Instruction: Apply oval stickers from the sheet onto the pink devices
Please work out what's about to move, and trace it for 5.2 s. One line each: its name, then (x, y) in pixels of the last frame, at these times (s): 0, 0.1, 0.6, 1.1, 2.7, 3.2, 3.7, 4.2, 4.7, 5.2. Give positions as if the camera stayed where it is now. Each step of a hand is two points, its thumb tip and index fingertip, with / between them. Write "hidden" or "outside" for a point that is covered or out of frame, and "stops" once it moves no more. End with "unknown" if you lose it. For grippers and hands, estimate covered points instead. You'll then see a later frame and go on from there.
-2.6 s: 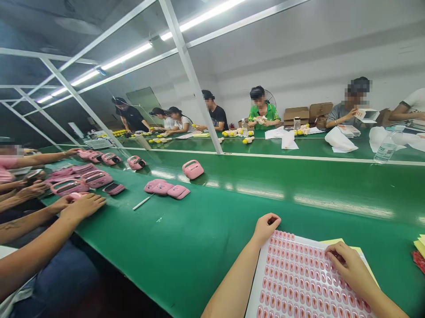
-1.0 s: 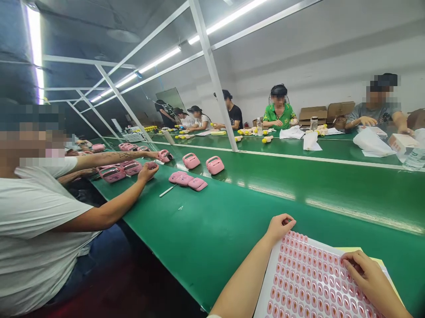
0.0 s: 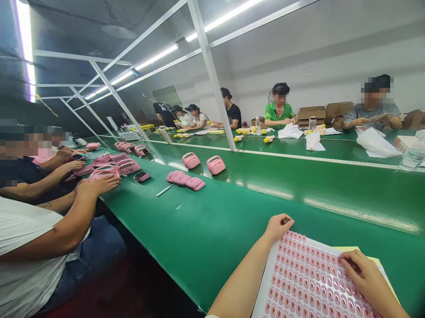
right hand: (340, 260)/(339, 265) (341, 262)/(339, 265) (340, 262)/(339, 262) (340, 259)/(337, 263) outside outside outside outside outside (381, 282)/(381, 280)

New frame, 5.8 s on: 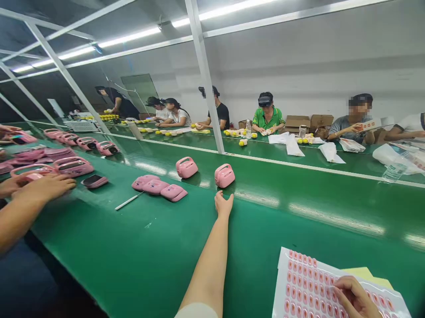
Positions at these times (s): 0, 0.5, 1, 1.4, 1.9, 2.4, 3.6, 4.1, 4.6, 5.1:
pink handled device with cartoon print: (224, 176) (225, 176) (234, 182) (268, 202) outside outside (356, 314) (352, 311) (332, 286) (340, 282)
left hand: (228, 191)/(223, 189) (229, 183)/(214, 175) (232, 185)/(225, 181) (265, 211)/(254, 194) (340, 291)/(327, 259) (309, 265)/(330, 253) (319, 266)/(315, 258) (319, 265)/(315, 259) (294, 248)/(303, 244) (300, 255)/(302, 239)

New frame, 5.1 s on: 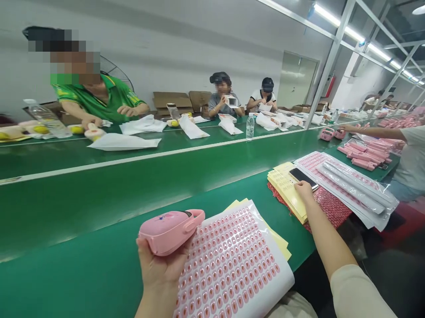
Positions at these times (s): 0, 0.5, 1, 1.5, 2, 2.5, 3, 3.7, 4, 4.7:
pink handled device with cartoon print: (169, 231) (170, 228) (168, 229) (170, 231) (169, 232) (181, 234) (183, 234) (185, 236) (185, 234) (183, 232)
left hand: (138, 239)/(162, 220) (134, 237)/(163, 218) (126, 243)/(160, 216) (129, 245)/(158, 218) (126, 248)/(157, 218) (155, 244)/(181, 217) (161, 243)/(186, 218) (163, 244)/(186, 218) (159, 245)/(183, 218) (155, 244)/(173, 216)
right hand: (294, 179)/(295, 181) outside/(218, 301) outside outside outside (187, 224)/(196, 227) (192, 225)/(196, 228) (200, 219)/(195, 208) (210, 253)/(204, 239) (219, 284)/(220, 290)

